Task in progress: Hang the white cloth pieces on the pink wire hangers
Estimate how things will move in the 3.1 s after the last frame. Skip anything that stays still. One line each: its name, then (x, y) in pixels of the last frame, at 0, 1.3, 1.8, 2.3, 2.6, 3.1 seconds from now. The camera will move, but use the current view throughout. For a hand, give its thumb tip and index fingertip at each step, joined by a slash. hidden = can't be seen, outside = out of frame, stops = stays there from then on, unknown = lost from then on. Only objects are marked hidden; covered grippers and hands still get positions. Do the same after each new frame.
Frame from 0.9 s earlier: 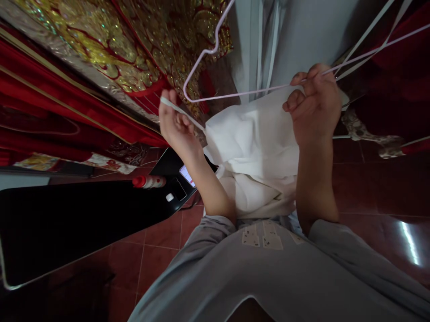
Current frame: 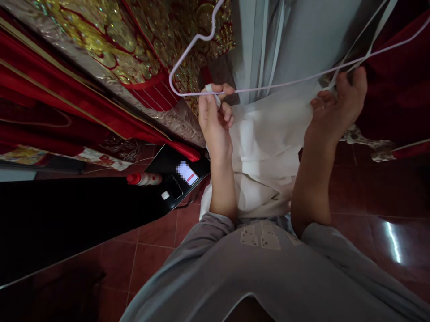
pink wire hanger: (289, 83) (286, 85) (294, 85) stops
left hand: (211, 93)/(222, 94) (210, 94)/(219, 93) (216, 96)/(225, 93) (177, 94)/(170, 84) (218, 77)/(211, 60) (197, 55)/(197, 77)

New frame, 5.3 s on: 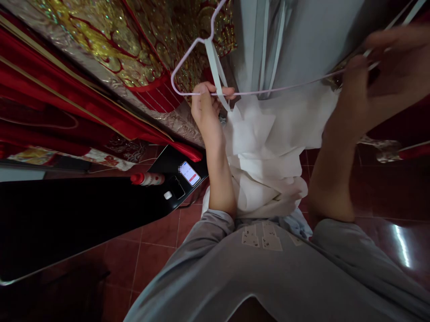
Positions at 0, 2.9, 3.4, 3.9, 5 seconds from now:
left hand: (202, 88)/(213, 94) (215, 89)/(226, 97) (222, 92)/(233, 95) (192, 109)/(186, 95) (193, 47)/(198, 68)

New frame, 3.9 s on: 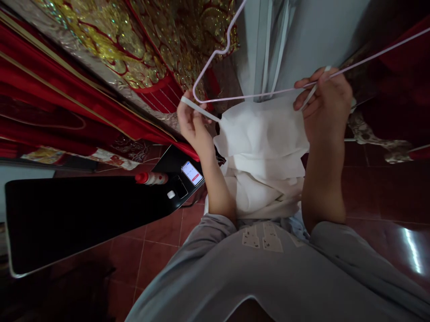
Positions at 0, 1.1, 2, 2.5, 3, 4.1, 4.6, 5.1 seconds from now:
pink wire hanger: (296, 89) (299, 91) (293, 81) (287, 86) (291, 87) (292, 91) (288, 91) (282, 89)
left hand: (194, 109)/(189, 96) (195, 47)/(201, 69) (189, 89)/(199, 93) (189, 88)/(198, 93) (196, 93)/(205, 98) (176, 70)/(203, 51) (188, 104)/(197, 97) (223, 95)/(233, 98)
right hand: (328, 72)/(314, 83) (320, 76)/(307, 88) (428, 65)/outside unknown

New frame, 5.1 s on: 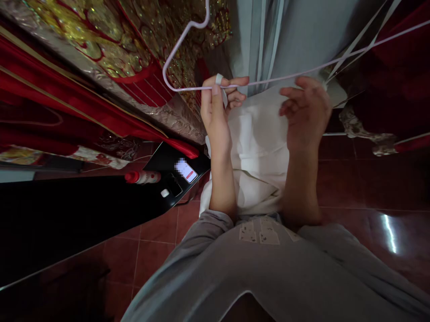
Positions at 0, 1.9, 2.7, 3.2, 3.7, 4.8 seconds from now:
pink wire hanger: (279, 79) (281, 79) (289, 80) (290, 81) (294, 81) (287, 75)
left hand: (216, 86)/(227, 89) (213, 82)/(226, 89) (180, 104)/(180, 95) (198, 69)/(177, 51) (202, 30)/(190, 51) (178, 84)/(191, 89)
right hand: (316, 86)/(303, 84) (374, 60)/(363, 58) (312, 71)/(307, 77) (310, 74)/(307, 79) (314, 73)/(311, 78) unknown

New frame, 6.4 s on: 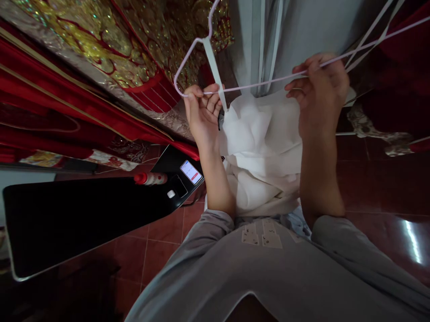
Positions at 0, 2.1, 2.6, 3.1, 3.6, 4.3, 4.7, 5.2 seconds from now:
left hand: (191, 95)/(201, 100) (211, 91)/(222, 96) (210, 91)/(222, 96) (210, 89)/(221, 96) (213, 92)/(224, 97) (193, 101)/(199, 90) (187, 87)/(181, 75) (216, 39)/(213, 61)
right hand: (316, 64)/(309, 70) (342, 77)/(341, 75) (343, 75)/(333, 87) unknown

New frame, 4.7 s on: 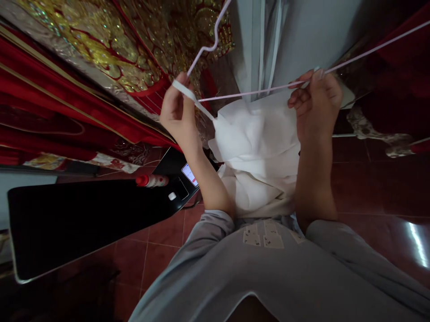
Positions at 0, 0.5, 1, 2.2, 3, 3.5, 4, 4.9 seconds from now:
white strappy garment: (257, 154) (260, 153) (256, 156) (267, 150) (267, 150) (258, 154) stops
left hand: (190, 90)/(185, 79) (219, 45)/(216, 65) (189, 78)/(188, 72) (192, 92)/(198, 95) (193, 94)/(201, 96) (206, 98)/(211, 100) unknown

